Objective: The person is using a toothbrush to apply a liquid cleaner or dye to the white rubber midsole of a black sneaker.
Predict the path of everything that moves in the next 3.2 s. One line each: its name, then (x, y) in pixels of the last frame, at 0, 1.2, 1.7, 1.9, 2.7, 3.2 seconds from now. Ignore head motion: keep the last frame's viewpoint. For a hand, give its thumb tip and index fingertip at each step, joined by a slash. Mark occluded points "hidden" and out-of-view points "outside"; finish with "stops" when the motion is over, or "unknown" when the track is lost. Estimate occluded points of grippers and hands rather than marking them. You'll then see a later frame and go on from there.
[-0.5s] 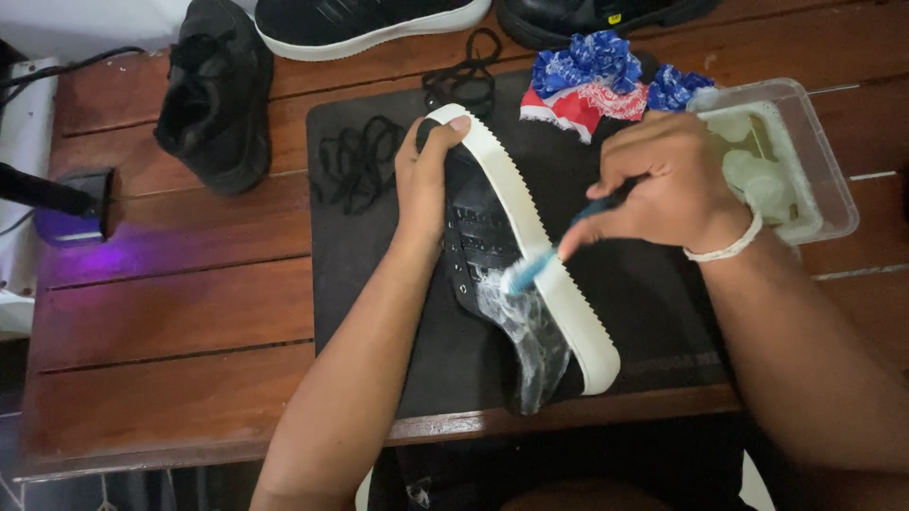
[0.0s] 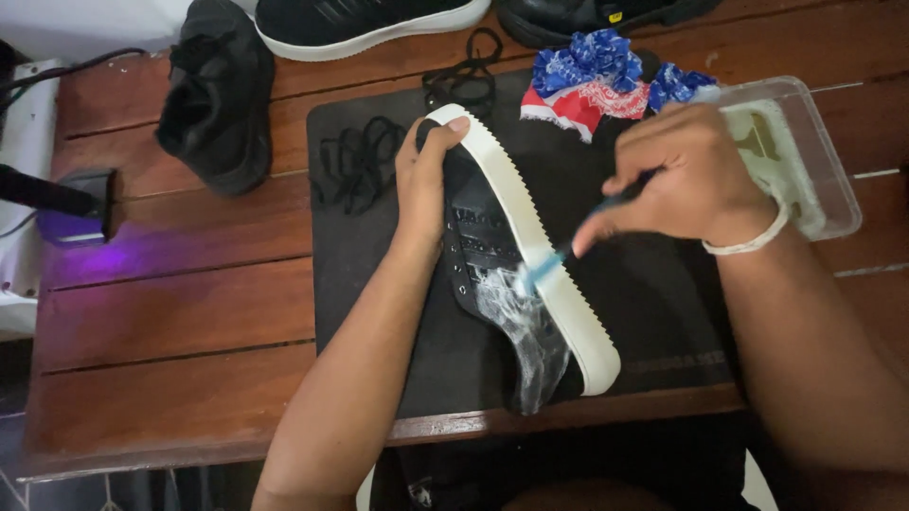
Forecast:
blue toothbrush: (585, 231) (574, 224) (563, 233) (563, 247) (563, 221) (555, 226)
left hand: (461, 125)/(449, 143) (461, 125)/(453, 140) (469, 115)/(461, 130) (469, 122)/(461, 135) (477, 114)/(474, 126) (475, 115)/(475, 123)
right hand: (578, 254)/(612, 203) (563, 245)/(612, 195) (549, 244)/(582, 214) (552, 257)/(585, 226) (550, 241)/(607, 191) (534, 249)/(609, 199)

